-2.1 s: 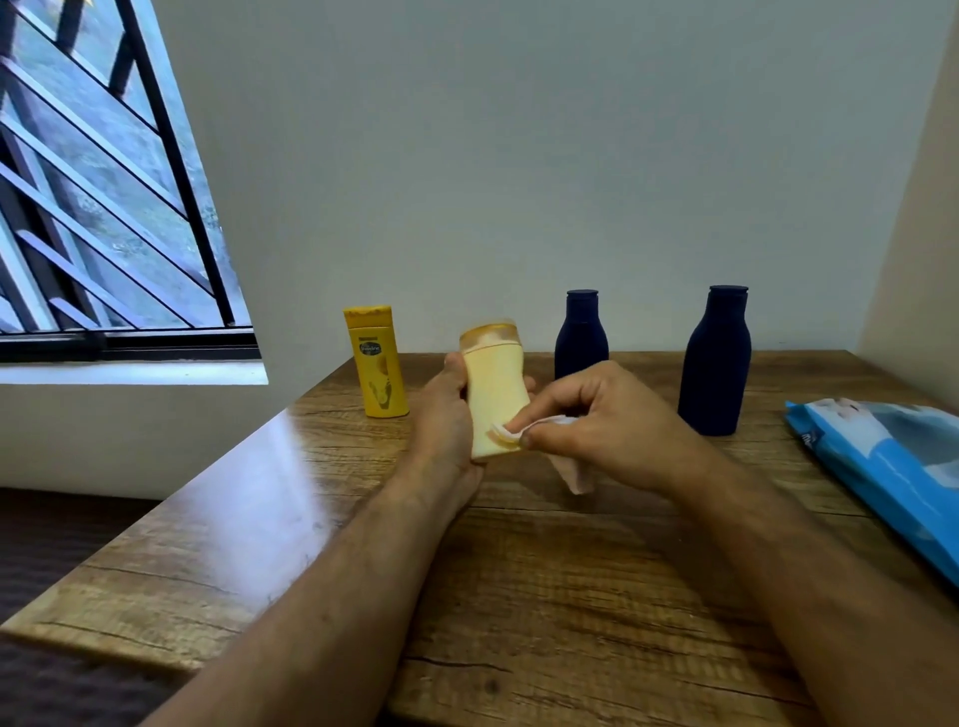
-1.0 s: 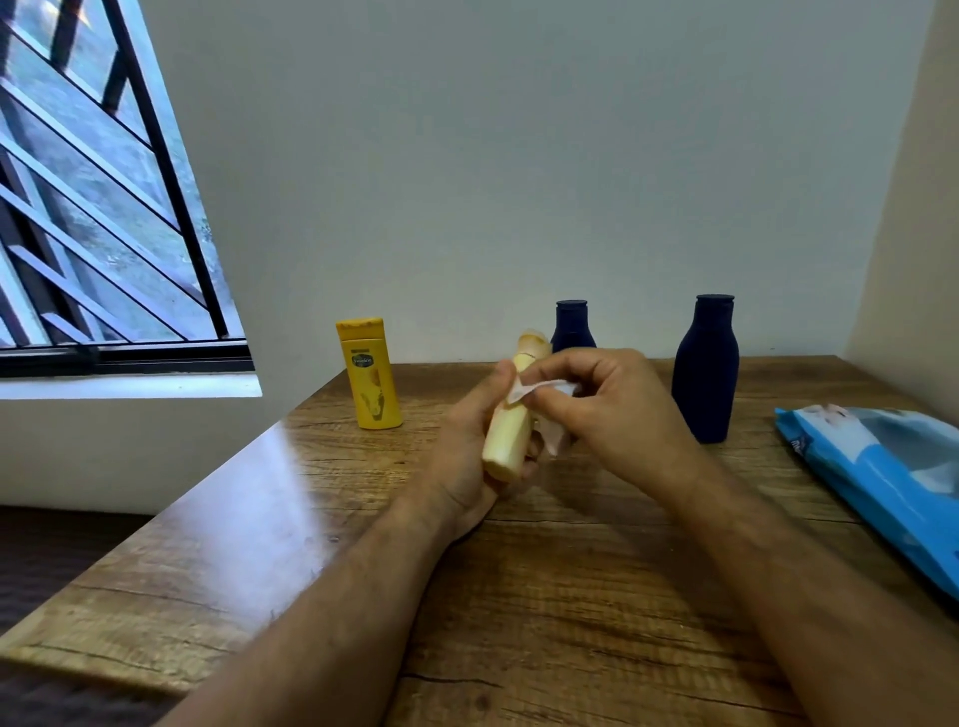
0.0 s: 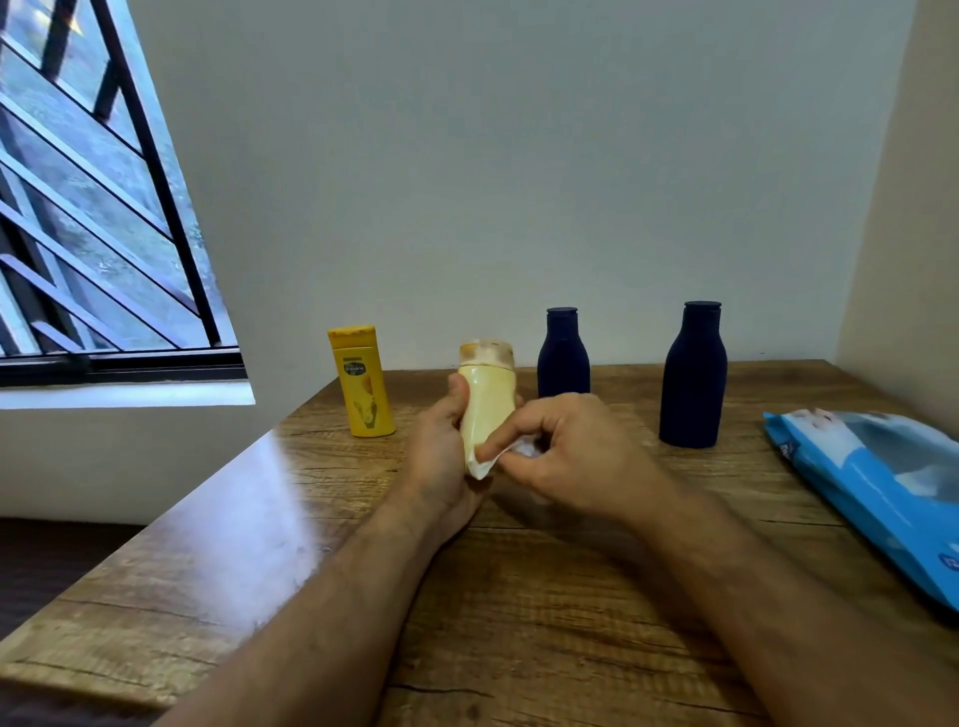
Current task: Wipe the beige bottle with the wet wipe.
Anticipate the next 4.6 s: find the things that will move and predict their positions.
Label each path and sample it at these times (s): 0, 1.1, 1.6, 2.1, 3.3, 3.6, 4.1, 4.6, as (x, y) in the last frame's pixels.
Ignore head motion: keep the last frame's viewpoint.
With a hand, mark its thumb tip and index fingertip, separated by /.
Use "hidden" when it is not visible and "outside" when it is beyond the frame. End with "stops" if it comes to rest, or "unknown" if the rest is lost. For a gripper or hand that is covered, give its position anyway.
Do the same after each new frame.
beige bottle: (487, 405) (501, 420) (510, 424) (505, 424) (520, 425) (518, 420) (508, 413) (505, 412)
white wet wipe: (502, 453) (531, 406) (541, 394) (530, 403) (546, 377) (529, 379) (530, 375) (536, 371)
left hand: (458, 373)/(517, 392) (492, 374)/(503, 375) (472, 366)/(531, 384) (474, 357)/(554, 387) (506, 374)/(547, 400) (513, 445)/(538, 394) (538, 433)/(545, 373) (535, 437)/(548, 379)
right hand: (491, 461)/(475, 455) (521, 406)/(512, 394) (525, 393)/(516, 379) (508, 402)/(500, 387) (536, 374)/(526, 361) (532, 375)/(519, 364) (530, 373)/(512, 360) (538, 370)/(520, 357)

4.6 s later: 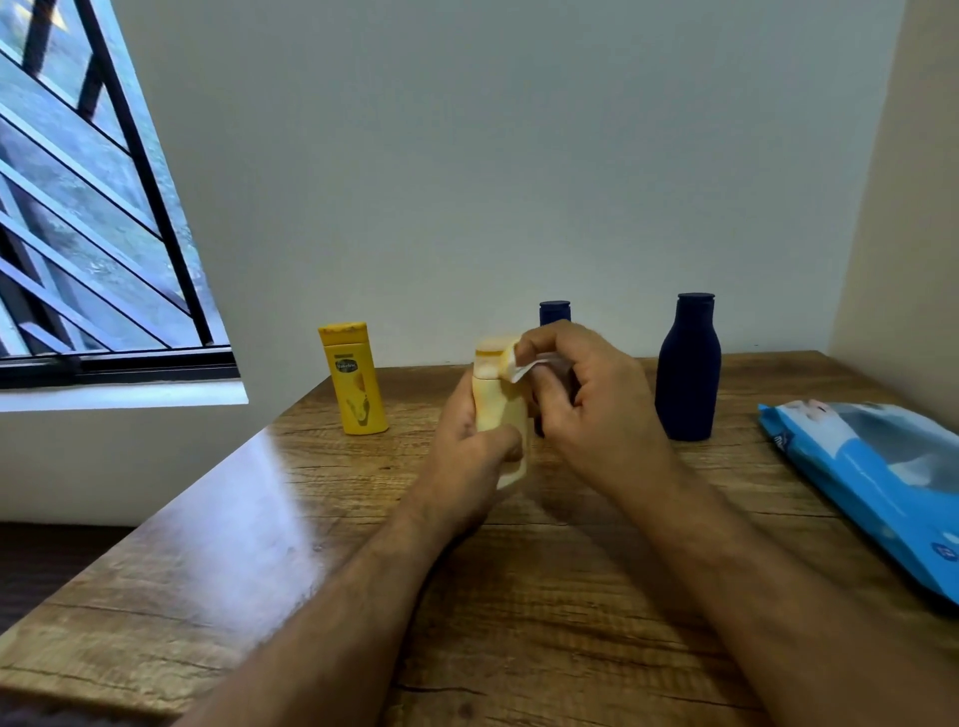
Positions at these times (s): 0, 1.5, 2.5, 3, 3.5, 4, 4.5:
beige bottle: (498, 409) (503, 408) (479, 389) (490, 393) (498, 393) (464, 391) (469, 386)
white wet wipe: (527, 367) (549, 371) (520, 376) (513, 380) (534, 356) (491, 387) (495, 416)
left hand: (528, 434)/(540, 376) (508, 366)/(529, 370) (456, 358)/(470, 356) (470, 362)/(479, 359) (477, 360)/(474, 351) (449, 358)/(443, 353) (456, 360)/(446, 352)
right hand: (530, 366)/(512, 353) (537, 356)/(527, 353) (513, 377)/(502, 363) (520, 377)/(513, 362) (539, 361)/(535, 341) (508, 408)/(474, 368) (488, 413)/(481, 394)

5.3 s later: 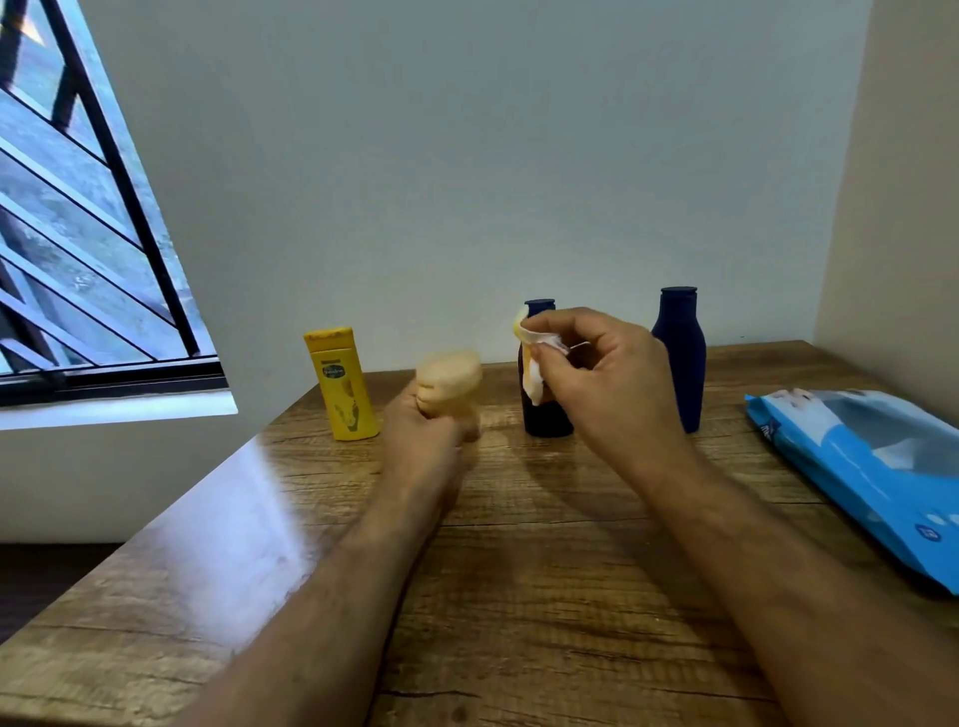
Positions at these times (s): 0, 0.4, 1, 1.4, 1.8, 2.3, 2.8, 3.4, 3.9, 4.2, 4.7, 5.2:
beige bottle: (450, 394) (477, 410) (471, 399) (466, 401) (477, 424) (448, 411) (443, 409) (484, 398) (477, 403) (502, 424) (500, 417) (461, 402)
white wet wipe: (533, 346) (512, 385) (526, 364) (503, 405) (499, 421) (490, 437) (494, 439) (532, 364) (492, 431) (527, 386) (533, 375) (508, 408)
left hand: (479, 434)/(469, 382) (472, 442)/(499, 398) (483, 436)/(458, 369) (466, 399)/(477, 365) (471, 389)/(519, 383) (424, 371)/(472, 378) (422, 374)/(455, 382) (469, 365)/(483, 353) (450, 373)/(492, 371) (477, 380)/(521, 386) (471, 378)/(514, 384) (431, 371)/(479, 377)
right hand: (535, 339)/(524, 321) (511, 378)/(494, 362) (524, 356)/(512, 335) (497, 405)/(483, 381) (488, 418)/(475, 405) (488, 438)/(467, 428) (489, 436)/(470, 431) (541, 348)/(528, 330) (493, 425)/(470, 423) (519, 380)/(504, 368) (528, 375)/(515, 360) (498, 404)/(481, 394)

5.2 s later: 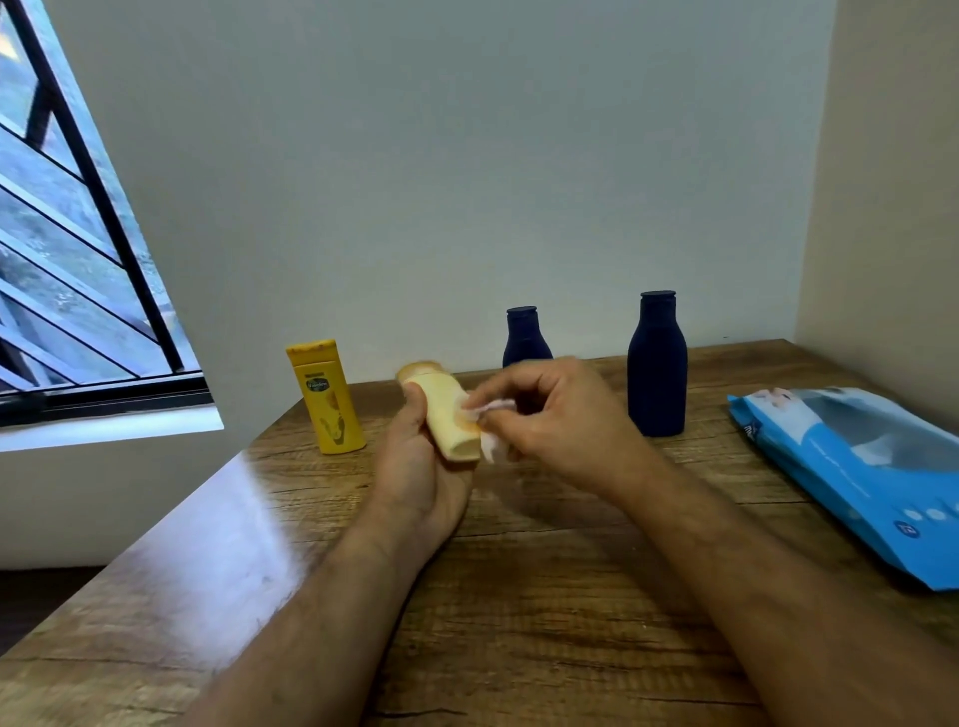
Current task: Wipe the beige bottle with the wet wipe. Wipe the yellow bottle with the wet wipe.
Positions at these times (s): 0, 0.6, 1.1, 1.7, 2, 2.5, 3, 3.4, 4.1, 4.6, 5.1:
beige bottle: (445, 412) (411, 397) (428, 402) (457, 423) (471, 422) (468, 413) (438, 409) (432, 403) (429, 401) (398, 386) (398, 386)
white wet wipe: (490, 418) (484, 401) (493, 384) (492, 398) (500, 389) (512, 384) (504, 408) (499, 410) (498, 408) (471, 413) (404, 411)
left hand: (414, 382)/(463, 387) (411, 370)/(424, 372) (418, 374)/(425, 370) (442, 377)/(481, 383) (490, 396)/(512, 400) (470, 422)/(497, 377) (478, 415)/(412, 380) (474, 412)/(405, 386) (477, 418)/(402, 391) (427, 422)/(357, 394) (364, 398)/(279, 379)
right hand: (480, 414)/(462, 405) (477, 398)/(470, 383) (489, 381)/(481, 369) (488, 403)/(468, 389) (502, 376)/(487, 372) (519, 378)/(500, 375) (507, 403)/(488, 396) (501, 406)/(482, 399) (501, 407)/(483, 399) (475, 410)/(457, 405) (410, 405)/(393, 398)

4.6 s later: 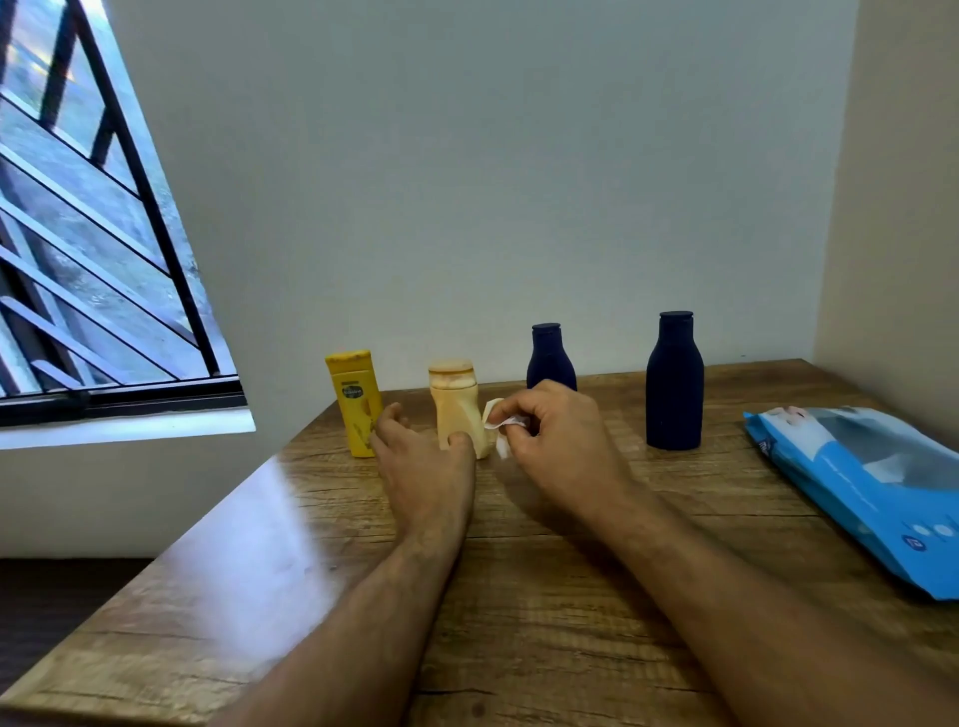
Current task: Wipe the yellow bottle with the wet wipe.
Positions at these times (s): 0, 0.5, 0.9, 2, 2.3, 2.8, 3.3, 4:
yellow bottle: (357, 402) (357, 402) (354, 394) (460, 445) (446, 436) (464, 455) (465, 460) (450, 445)
white wet wipe: (499, 423) (437, 419) (443, 414) (487, 400) (460, 436) (474, 412) (470, 403) (444, 443)
left hand: (455, 430)/(391, 402) (396, 406)/(319, 386) (392, 391)/(325, 384) (488, 429)/(476, 389) (434, 397)/(453, 378) (437, 403)/(486, 408) (448, 410)/(487, 405) (443, 415)/(459, 378)
right hand: (502, 420)/(485, 415) (443, 414)/(426, 407) (448, 404)/(431, 396) (494, 402)/(474, 389) (465, 430)/(445, 424) (478, 410)/(464, 399) (474, 403)/(468, 387) (443, 445)/(422, 429)

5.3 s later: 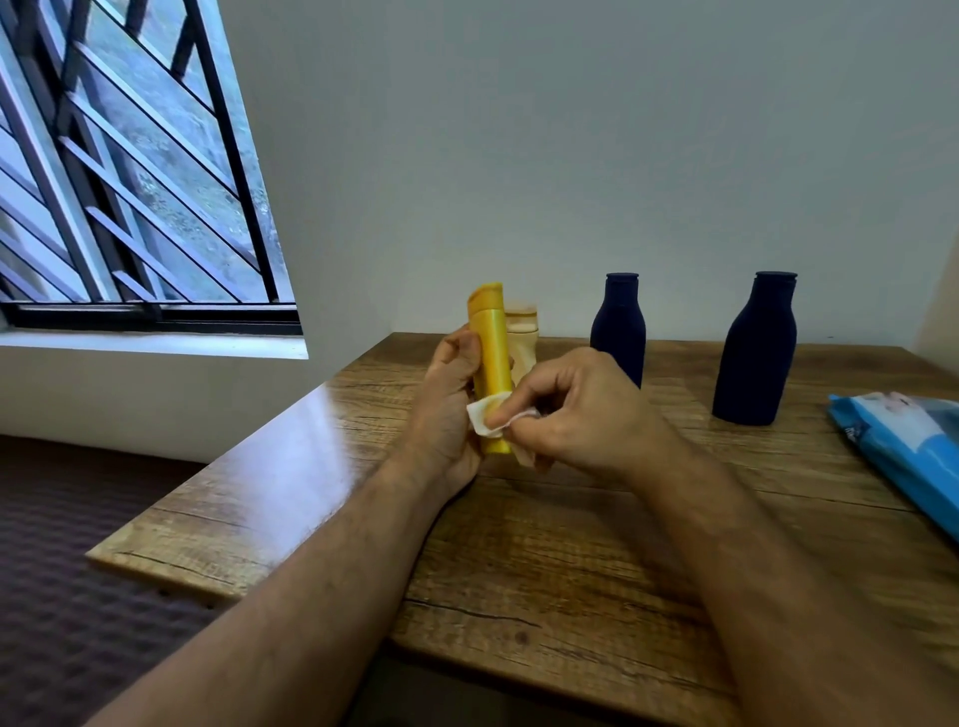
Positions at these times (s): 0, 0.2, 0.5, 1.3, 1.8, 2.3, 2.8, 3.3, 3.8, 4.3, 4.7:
yellow bottle: (491, 369) (503, 377) (517, 375) (496, 359) (487, 371) (487, 371) (500, 381) (516, 395) (513, 398) (517, 371) (504, 364)
white wet wipe: (491, 418) (506, 385) (529, 368) (539, 366) (500, 413) (494, 407) (510, 383) (540, 339) (542, 347) (500, 384) (504, 398)
left hand: (478, 329)/(495, 328) (503, 343)/(511, 331) (512, 331)/(557, 350) (464, 326)/(509, 337) (461, 326)/(472, 306) (466, 327)/(479, 305) (491, 336)/(510, 313) (513, 328)/(568, 353) (508, 339)/(562, 356) (486, 333)/(540, 362) (466, 331)/(539, 355)
right hand: (507, 420)/(488, 417) (509, 385)/(495, 375) (528, 360)/(516, 351) (534, 356)/(523, 343) (504, 411)/(490, 407) (501, 412)/(488, 406) (511, 386)/(499, 375) (540, 338)/(534, 328) (540, 339)/(535, 326) (509, 386)/(494, 382) (507, 402)/(491, 390)

